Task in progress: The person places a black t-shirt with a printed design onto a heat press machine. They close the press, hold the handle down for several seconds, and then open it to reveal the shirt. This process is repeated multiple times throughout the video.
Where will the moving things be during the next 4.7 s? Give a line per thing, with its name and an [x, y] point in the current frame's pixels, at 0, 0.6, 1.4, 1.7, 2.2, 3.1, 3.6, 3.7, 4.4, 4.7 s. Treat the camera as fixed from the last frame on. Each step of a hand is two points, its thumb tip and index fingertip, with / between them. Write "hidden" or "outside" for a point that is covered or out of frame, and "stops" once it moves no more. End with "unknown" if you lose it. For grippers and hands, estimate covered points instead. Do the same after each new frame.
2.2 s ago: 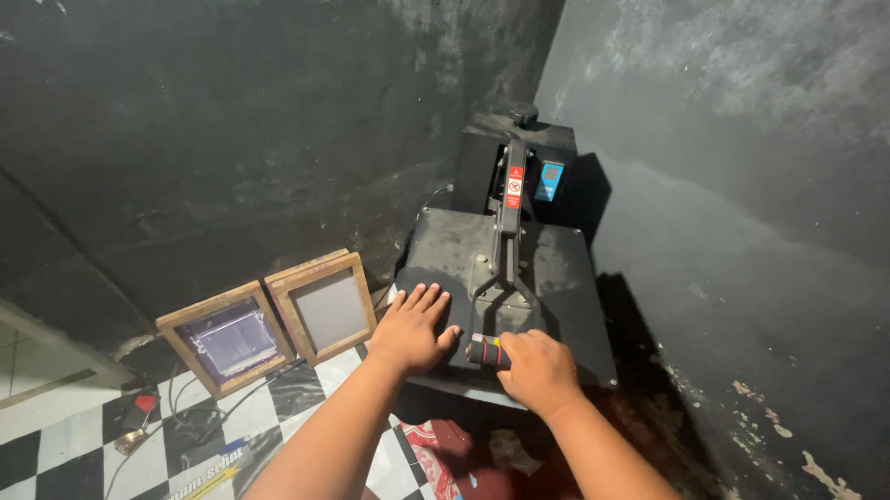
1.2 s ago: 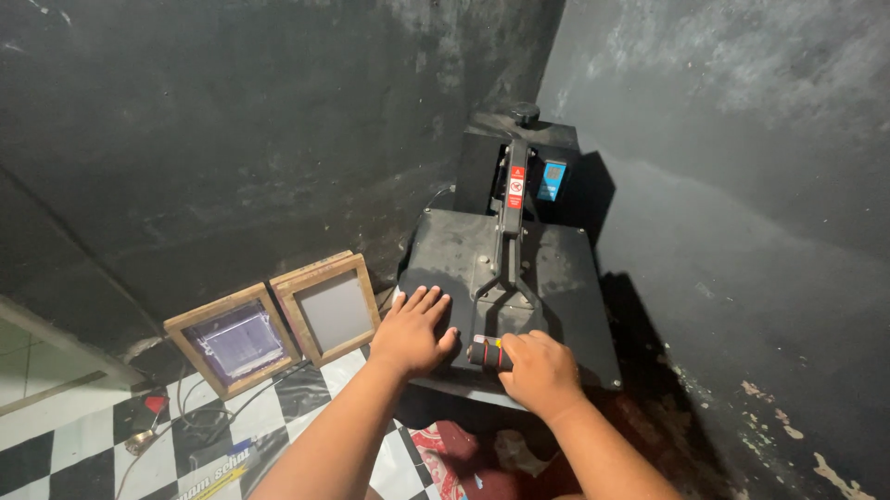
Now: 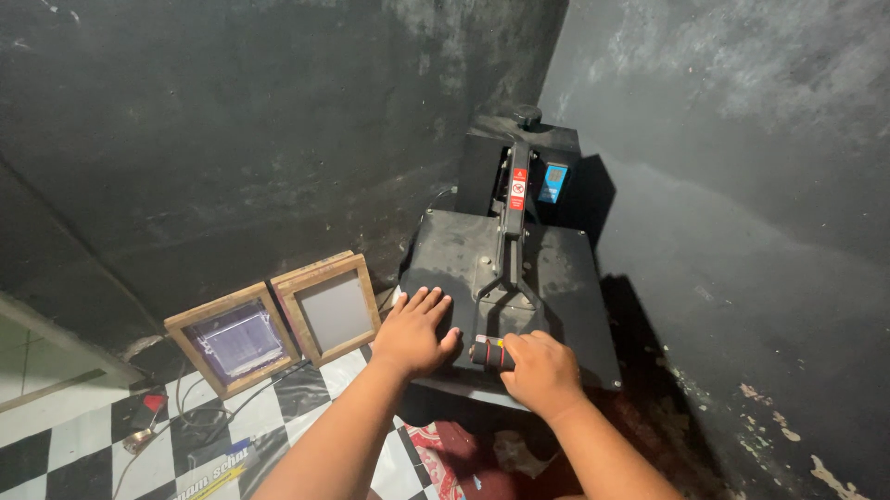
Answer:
black heat press lid with handle: [503, 292] [501, 295] [510, 290] [511, 286] [520, 271] [535, 187] [531, 207] stops
black t-shirt with printed design: [469, 411] [469, 411] [469, 411] [469, 411] [469, 411] [469, 411] [469, 411] [514, 296] [510, 315] [507, 318]
left hand: [458, 332]/[448, 297] [456, 330]/[446, 300] [407, 338]/[426, 326] [404, 337]/[423, 327] [406, 296]/[420, 297] [438, 142]/[434, 159] [444, 344]/[443, 323] [449, 360]/[446, 344] [458, 355]/[450, 328] [457, 356]/[449, 325]
right hand: [512, 370]/[517, 360] [510, 359]/[516, 333] [624, 365]/[606, 342] [627, 366]/[607, 342] [653, 328]/[626, 316] [672, 176]/[651, 183] [566, 367]/[563, 344] [543, 385]/[537, 359] [531, 362]/[536, 341] [530, 364]/[537, 341]

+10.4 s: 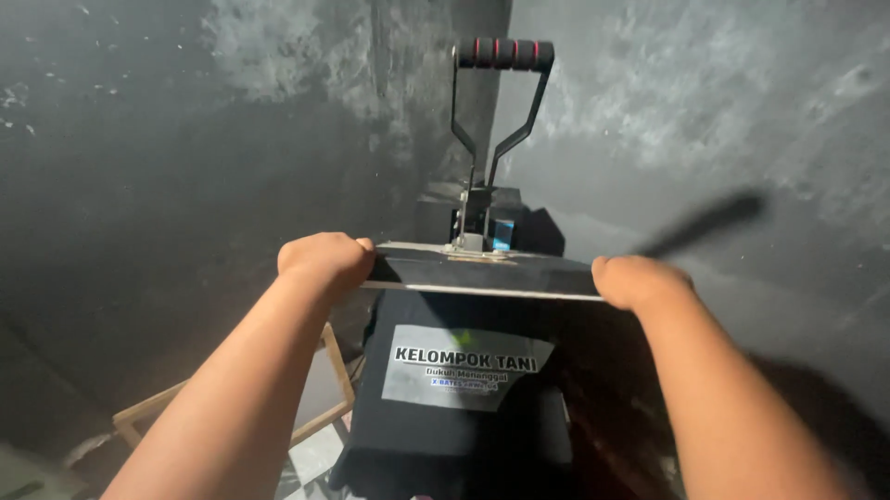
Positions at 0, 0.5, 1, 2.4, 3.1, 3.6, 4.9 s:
black heat press lid with handle: [481, 267] [475, 308] [466, 337] [464, 348] stops
left hand: [357, 244]/[346, 262] [355, 309]/[338, 333] [355, 380]/[342, 407] [405, 376]/[391, 355] [407, 381]/[396, 367] [411, 380]/[398, 369] [411, 380]/[403, 361]
right hand: [607, 260]/[611, 275] [599, 315]/[614, 341] [577, 385]/[593, 417] [526, 385]/[529, 368] [523, 388]/[528, 364] [522, 387]/[525, 371] [521, 391]/[519, 353]

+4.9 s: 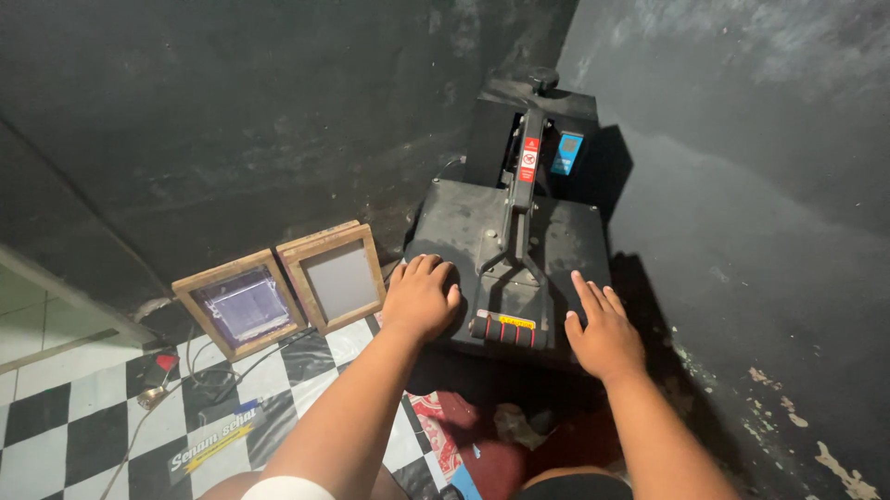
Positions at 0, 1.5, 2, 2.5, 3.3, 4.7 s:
right hand: [571, 314]/[574, 276] [577, 312]/[574, 286] [581, 316]/[578, 291] [580, 315]/[579, 289] [578, 323]/[577, 298] [597, 389]/[606, 351]

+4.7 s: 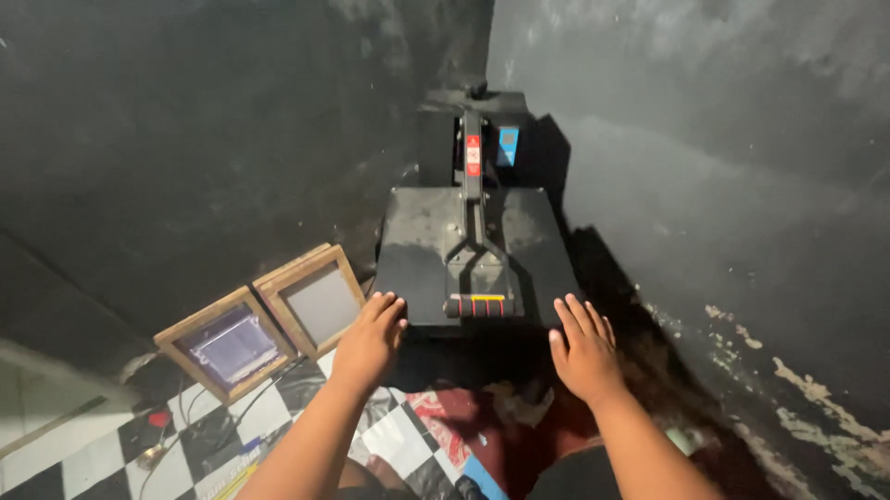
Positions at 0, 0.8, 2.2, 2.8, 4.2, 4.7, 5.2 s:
left hand: [403, 325]/[402, 305] [324, 412]/[284, 383] [298, 451]/[269, 440] [276, 455]/[262, 463] [311, 412]/[274, 397] [323, 445]/[302, 417] [347, 421]/[321, 393]
right hand: [556, 338]/[558, 305] [606, 398]/[614, 377] [586, 399]/[585, 393] [604, 419]/[605, 432] [653, 411]/[651, 402] [621, 431]/[622, 422] [651, 445]/[644, 418]

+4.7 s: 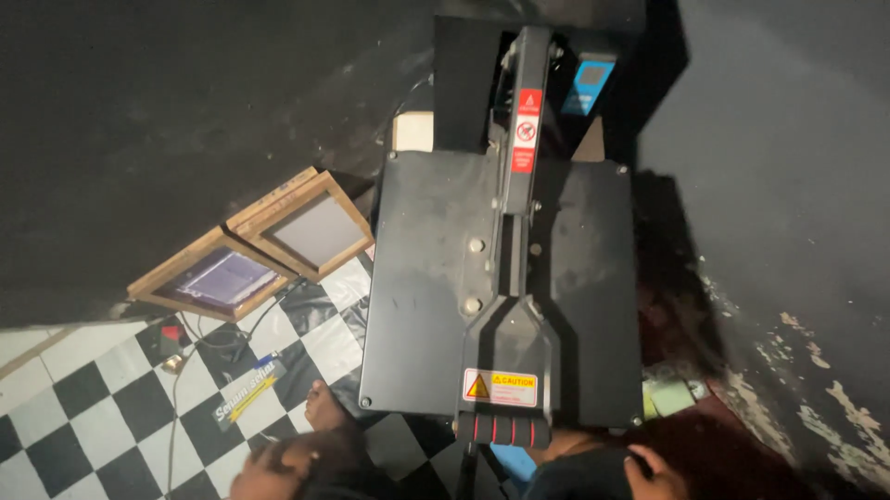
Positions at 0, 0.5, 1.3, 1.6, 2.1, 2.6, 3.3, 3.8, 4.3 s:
black heat press lid with handle: [505, 281] [505, 281] [505, 281] [505, 281] [505, 281] [505, 281] [473, 260] [471, 263] [479, 261]
left hand: [305, 467]/[283, 435] [325, 457]/[296, 424] [442, 295]/[428, 266] [444, 295]/[429, 264] [440, 302]/[426, 276] [431, 312]/[424, 286] [399, 321]/[402, 309] [397, 317]/[403, 304] [380, 311]/[392, 310]
right hand: [629, 458]/[630, 446] [665, 490]/[657, 458] [519, 304]/[523, 271] [519, 303]/[525, 270] [546, 296]/[537, 280] [457, 345]/[473, 332] [485, 350]/[489, 332] [510, 318]/[505, 282] [600, 316]/[585, 309]

